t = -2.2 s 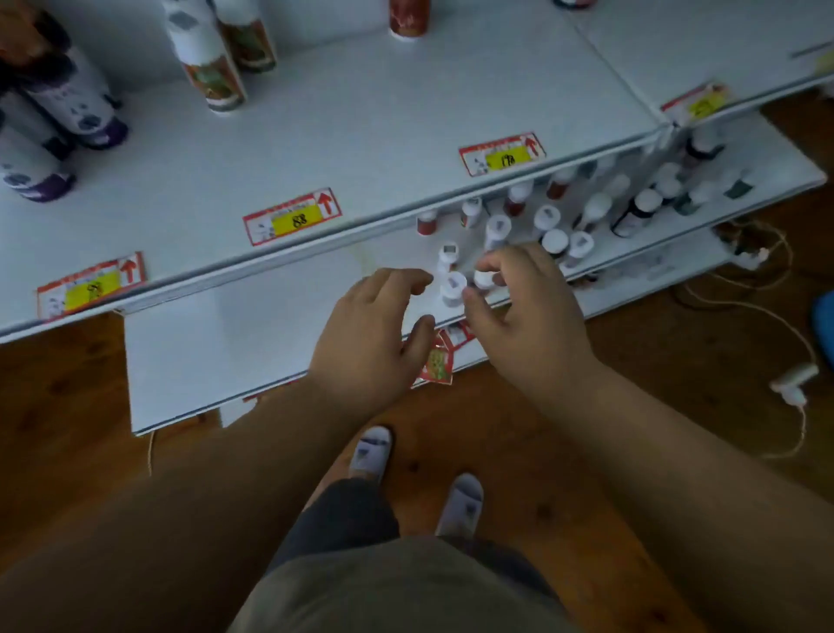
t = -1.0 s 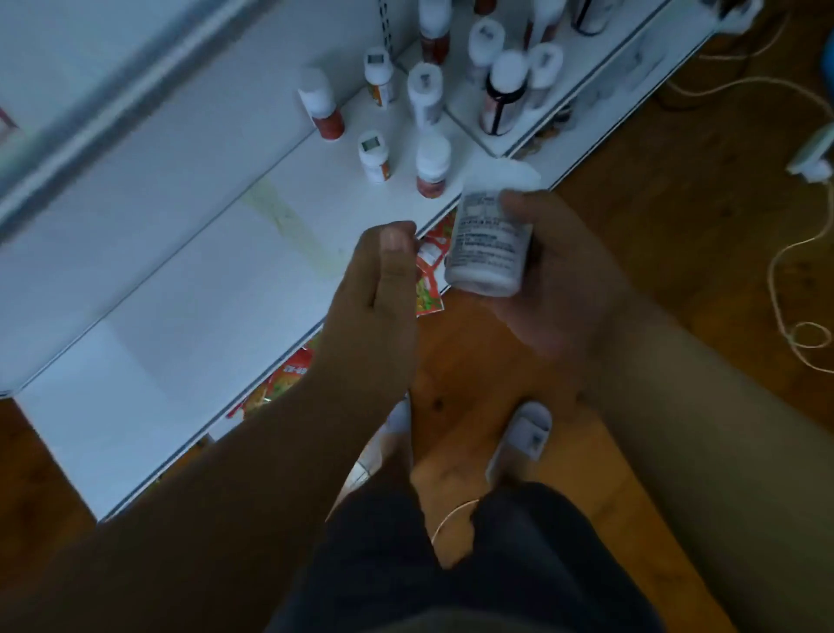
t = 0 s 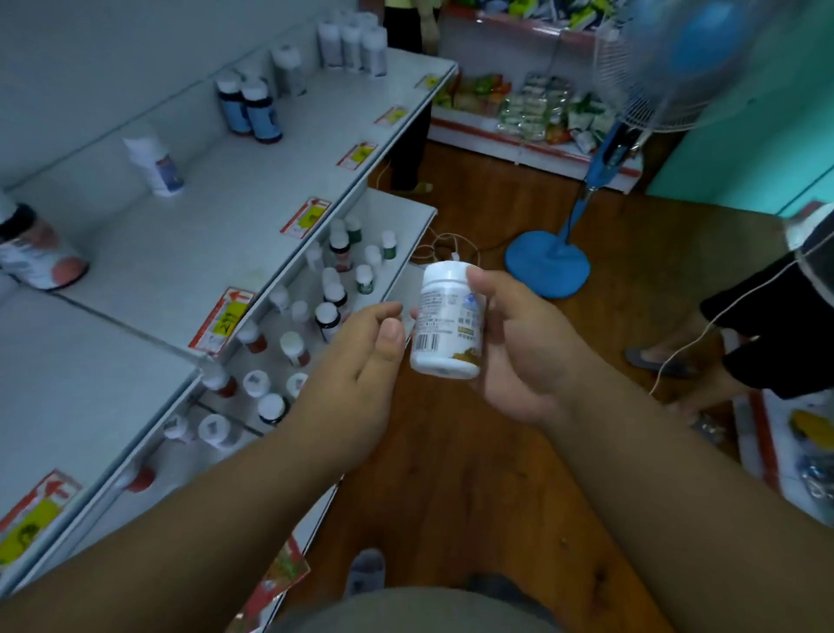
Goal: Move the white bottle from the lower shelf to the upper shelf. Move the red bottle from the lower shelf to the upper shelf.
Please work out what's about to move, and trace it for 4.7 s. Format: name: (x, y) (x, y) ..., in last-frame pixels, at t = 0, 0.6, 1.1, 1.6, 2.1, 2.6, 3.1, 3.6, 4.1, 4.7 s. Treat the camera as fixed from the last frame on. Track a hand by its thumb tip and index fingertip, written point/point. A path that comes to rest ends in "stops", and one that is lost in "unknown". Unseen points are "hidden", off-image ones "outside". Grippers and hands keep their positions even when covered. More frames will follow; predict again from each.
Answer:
white bottle with gold-trimmed label: (448, 320) (526, 127) (419, 37) (350, 32) (320, 46) (318, 32) outside hidden hidden hidden
white bottle with red label: (219, 432) (219, 432) (219, 432) (219, 432) (219, 432) (219, 432) (219, 432) (219, 432) (219, 432) (230, 485)
left hand: (386, 319)/(404, 302) (506, 110)/(495, 122) (407, 32)/(393, 56) (341, 69)/(312, 53) (321, 71)/(290, 37) (326, 68)/(297, 27) (360, 125)/(330, 105) (408, 350)/(363, 351) (285, 545)/(223, 556) (251, 537)/(219, 544)
right hand: (461, 275)/(432, 282) (533, 102)/(510, 115) (411, 17)/(406, 25) (348, 47)/(333, 38) (317, 62)/(299, 41) (319, 58)/(306, 28) (338, 73)/(321, 62) (381, 292)/(346, 290) (265, 488)/(241, 483) (233, 507)/(209, 480)

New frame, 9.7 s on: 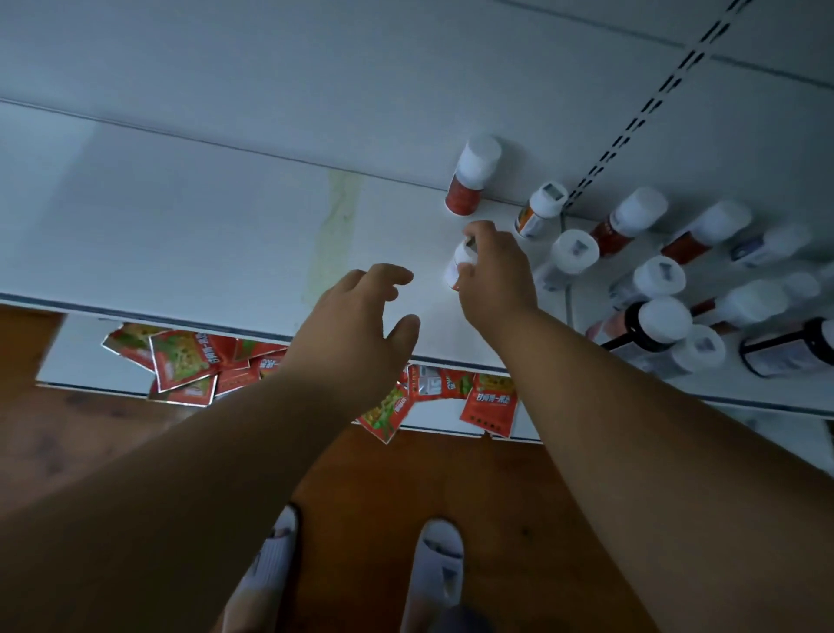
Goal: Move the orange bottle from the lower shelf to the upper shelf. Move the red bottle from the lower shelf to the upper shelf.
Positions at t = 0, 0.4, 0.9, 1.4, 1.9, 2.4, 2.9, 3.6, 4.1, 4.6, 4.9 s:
small white bottle with orange label: (461, 262) (476, 350) hidden hidden hidden hidden hidden hidden hidden hidden hidden
white bottle with red label: (473, 175) (473, 175) (473, 175) (473, 175) (473, 175) (473, 175) (473, 175) (473, 175) (473, 176) (469, 243) (739, 472)
left hand: (413, 311)/(406, 265) (327, 334)/(331, 288) unknown
right hand: (462, 267)/(467, 237) (537, 227)/(481, 282) unknown

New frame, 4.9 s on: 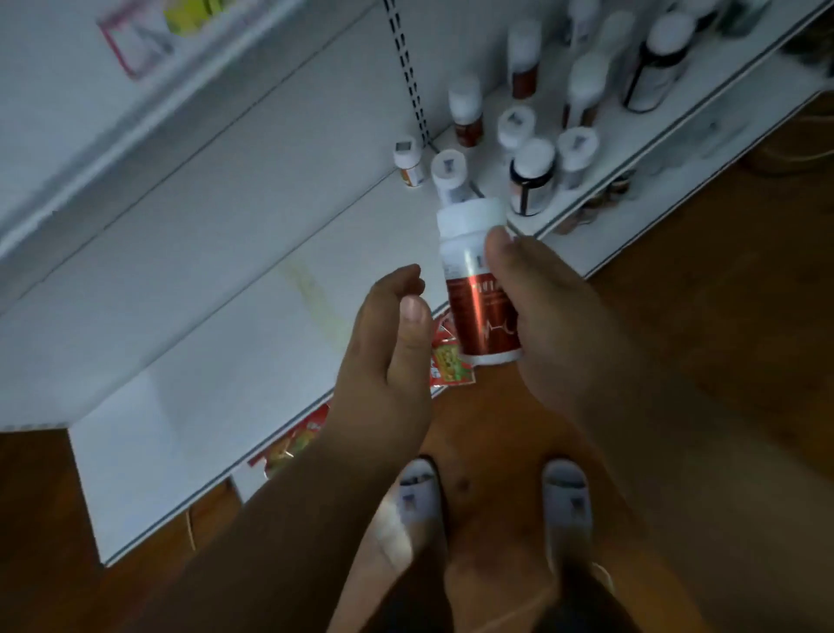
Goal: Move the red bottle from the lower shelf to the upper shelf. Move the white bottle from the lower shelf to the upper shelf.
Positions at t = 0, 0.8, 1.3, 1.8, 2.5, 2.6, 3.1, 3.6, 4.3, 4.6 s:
white bottle with red label: (480, 282) hidden outside outside outside stops
white bottle with gold-trimmed label: (450, 176) (450, 176) (450, 176) (450, 176) (450, 176) (450, 176) (450, 176) (449, 177) (502, 213) outside

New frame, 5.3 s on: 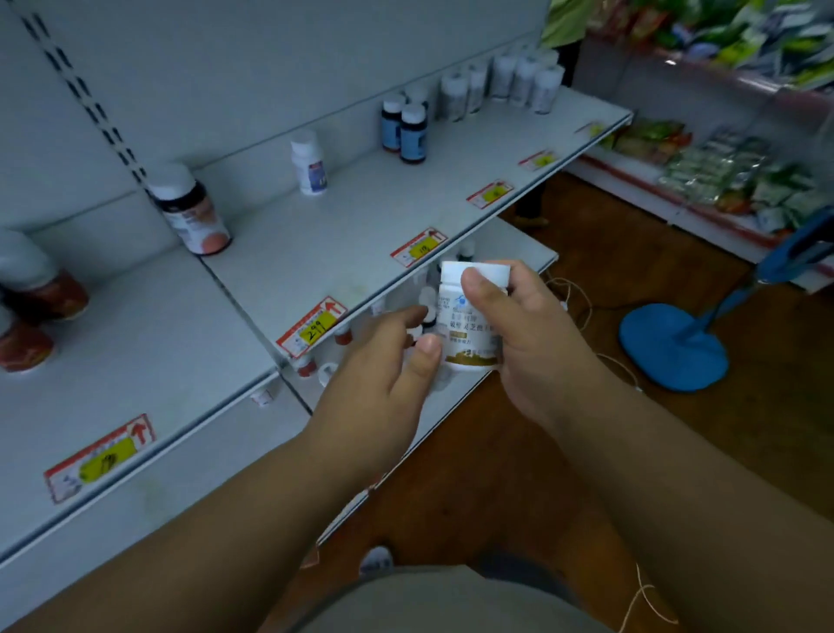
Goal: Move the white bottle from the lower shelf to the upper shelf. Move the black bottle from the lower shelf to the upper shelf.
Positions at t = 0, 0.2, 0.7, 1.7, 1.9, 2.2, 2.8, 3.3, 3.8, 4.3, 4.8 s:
white bottle with gold-trimmed label: (470, 315) (532, 270) (624, 138) (486, 102) (477, 103) (476, 102) (477, 103) (477, 103) hidden hidden hidden
left hand: (438, 327)/(444, 307) (516, 268)/(512, 262) (623, 130)/(599, 147) (488, 135)/(449, 123) (489, 134)/(449, 120) (489, 134)/(449, 121) (507, 158)/(491, 146) (491, 271)/(462, 258) (315, 468)/(289, 458) (335, 448)/(314, 447) (334, 453)/(311, 457)
right hand: (462, 272)/(463, 272) (533, 228)/(533, 229) (626, 108)/(614, 116) (483, 107)/(479, 88) (477, 110)/(473, 91) (478, 113)/(473, 90) (518, 139)/(511, 119) (501, 238)/(477, 227) (352, 450)/(334, 428) (337, 421)/(319, 396) (322, 436)/(305, 403)

